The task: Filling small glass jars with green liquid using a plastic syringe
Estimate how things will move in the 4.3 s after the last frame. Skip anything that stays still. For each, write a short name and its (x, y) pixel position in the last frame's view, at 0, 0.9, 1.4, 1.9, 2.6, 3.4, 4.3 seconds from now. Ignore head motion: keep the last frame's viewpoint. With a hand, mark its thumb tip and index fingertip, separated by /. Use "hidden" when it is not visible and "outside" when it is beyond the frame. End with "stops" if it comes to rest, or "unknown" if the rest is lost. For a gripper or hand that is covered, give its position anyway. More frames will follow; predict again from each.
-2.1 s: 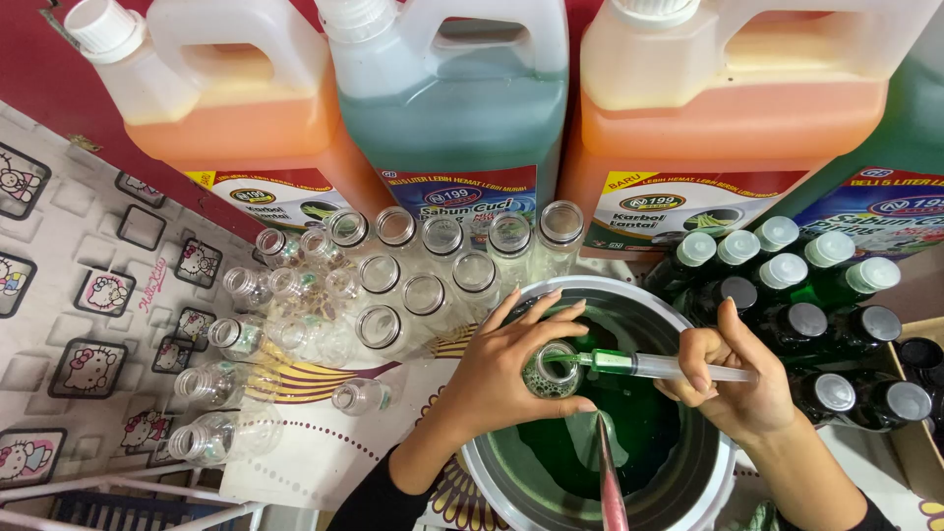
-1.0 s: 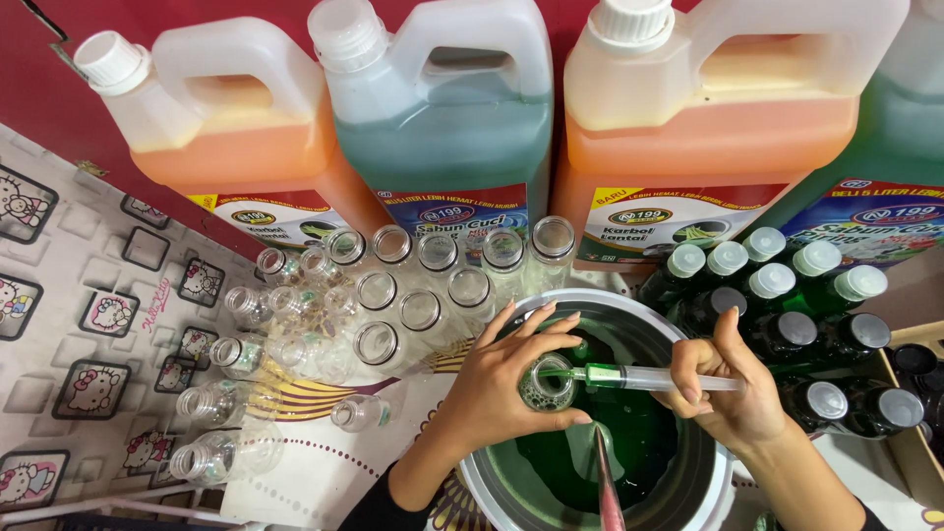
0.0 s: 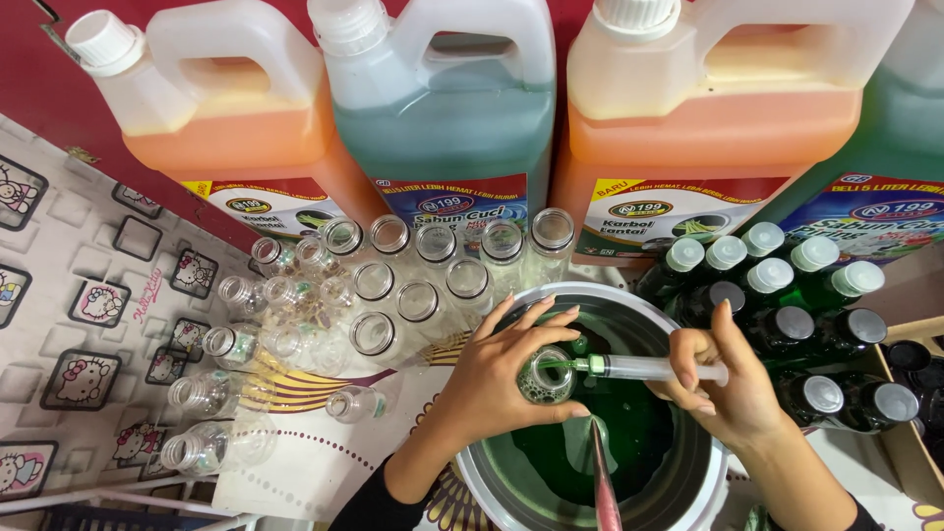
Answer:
clear plastic syringe with tube: (646, 367) (675, 318) (671, 321) (657, 355) (652, 375) (684, 368) (650, 320)
small clear glass jar: (547, 375) (540, 363) (537, 359) (538, 360) (539, 360) (552, 370) (554, 364)
left hand: (587, 415)/(576, 341) (581, 396)/(565, 311) (576, 390)/(558, 292) (579, 390)/(561, 298) (578, 393)/(562, 298) (586, 410)/(580, 330) (589, 398)/(575, 319)
right hand: (726, 308)/(692, 386) (747, 325)/(696, 285) (714, 325)/(689, 306) (673, 342)/(651, 343) (654, 362)/(610, 366) (699, 327)/(649, 303) (643, 299)/(624, 309)

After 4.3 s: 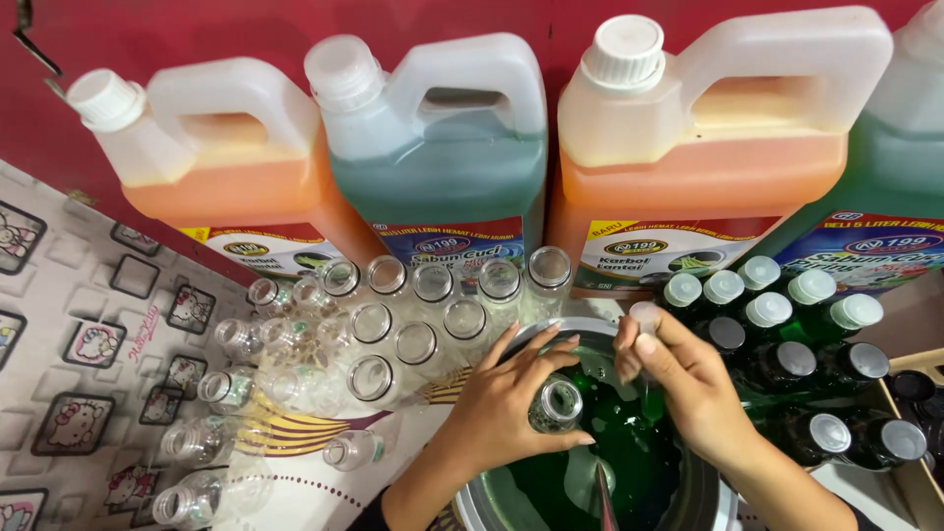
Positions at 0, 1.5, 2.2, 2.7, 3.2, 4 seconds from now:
clear plastic syringe with tube: (649, 361) (673, 366) (738, 371) (739, 365) (653, 393) (641, 389)
right hand: (641, 340)/(623, 350) (688, 377)/(673, 293) (796, 356)/(815, 342) (800, 354)/(792, 341) (671, 406)/(680, 394) (822, 377)/(724, 396)

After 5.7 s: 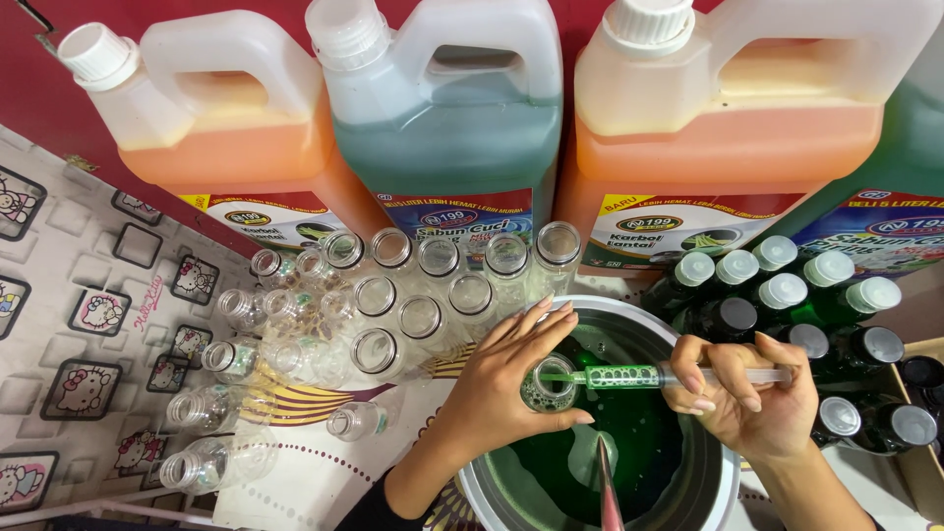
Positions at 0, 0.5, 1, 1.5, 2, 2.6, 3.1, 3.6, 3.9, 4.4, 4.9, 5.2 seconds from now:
right hand: (761, 338)/(754, 405) (771, 341)/(749, 425) (753, 326)/(759, 406) (759, 322)/(757, 406) (761, 322)/(754, 401) (760, 322)/(751, 402) (754, 332)/(724, 388) (730, 341)/(698, 414) (734, 335)/(708, 410) (741, 331)/(709, 408) (746, 334)/(701, 406) (747, 334)/(702, 405)

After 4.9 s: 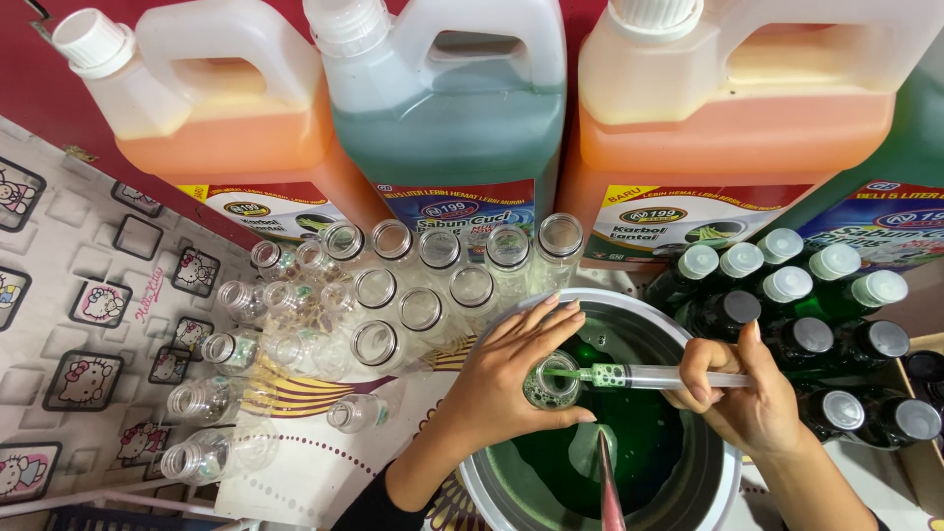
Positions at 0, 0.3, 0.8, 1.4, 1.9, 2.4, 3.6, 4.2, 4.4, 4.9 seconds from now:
clear plastic syringe with tube: (652, 376) (653, 375) (655, 375) (656, 374) (663, 385) (658, 385) (780, 366) (699, 386) (697, 386) (708, 383)
right hand: (750, 326)/(704, 399) (751, 327)/(705, 398) (748, 329)/(702, 397) (742, 329)/(699, 394) (780, 333)/(717, 407) (760, 339)/(707, 408) (898, 384)/(872, 349) (723, 375)/(692, 378) (715, 374)/(686, 387) (727, 370)/(687, 376)

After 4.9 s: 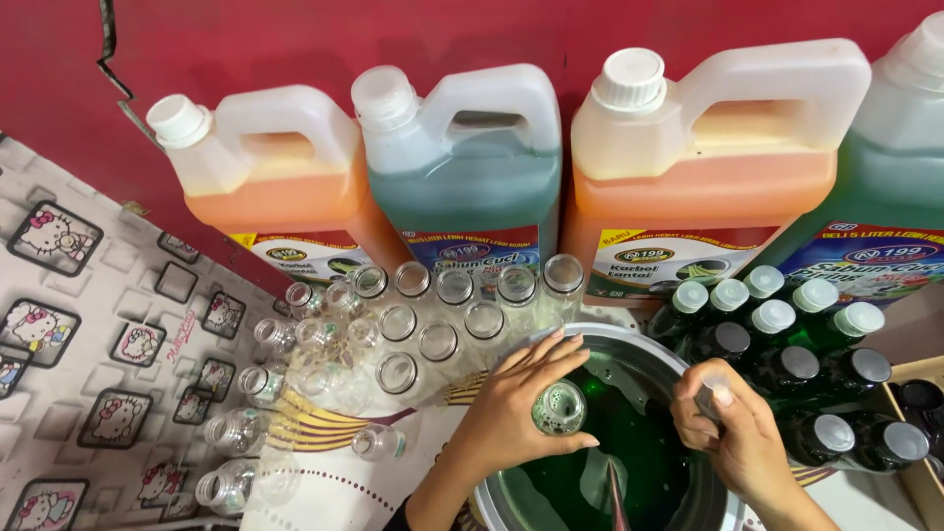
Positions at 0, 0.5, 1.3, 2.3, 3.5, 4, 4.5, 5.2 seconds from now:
clear plastic syringe with tube: (702, 404) (681, 420) (651, 377) (663, 385) (667, 389) (669, 394) (660, 383) (673, 364)
right hand: (717, 391)/(684, 399) (689, 404)/(657, 408) (647, 357)/(621, 355) (665, 372)/(646, 364) (679, 374)/(633, 372) (677, 382)/(628, 372) (664, 373)/(628, 357) (677, 355)/(651, 334)

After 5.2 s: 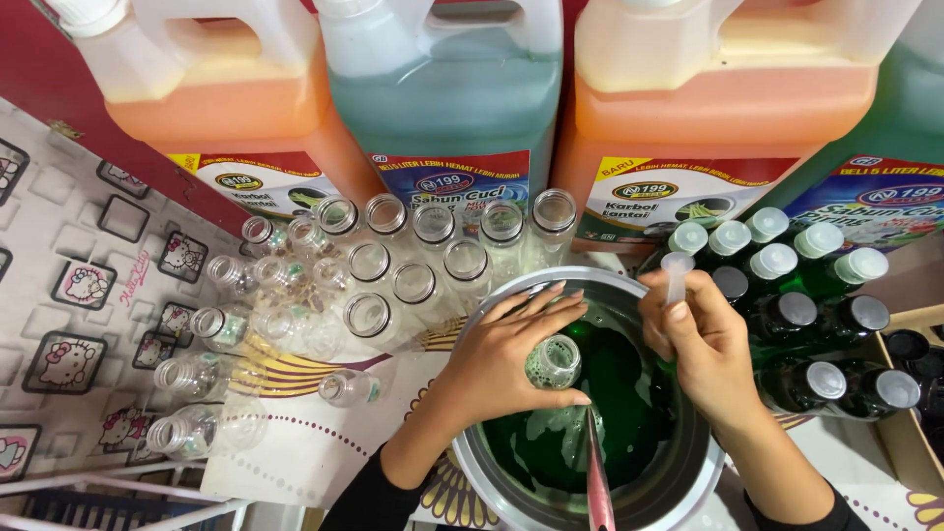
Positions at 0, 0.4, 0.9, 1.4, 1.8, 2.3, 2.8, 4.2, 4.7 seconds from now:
clear plastic syringe with tube: (670, 313) (662, 303) (750, 310) (747, 309) (753, 313) (666, 332) (638, 337) (637, 325) (634, 338)
left hand: (588, 406)/(589, 306) (588, 406)/(586, 305) (583, 397)/(582, 305) (582, 401)/(586, 309) (582, 398)/(584, 307) (581, 400)/(580, 308) (578, 389)/(571, 297) (578, 385)/(567, 292) (576, 382)/(564, 289)
right hand: (675, 303)/(647, 281) (657, 311)/(681, 250) (806, 300)/(817, 287) (809, 301)/(799, 273) (819, 305)/(807, 276) (686, 338)/(717, 322) (840, 324)/(666, 344) (784, 300)/(722, 343) (750, 305)/(732, 370)

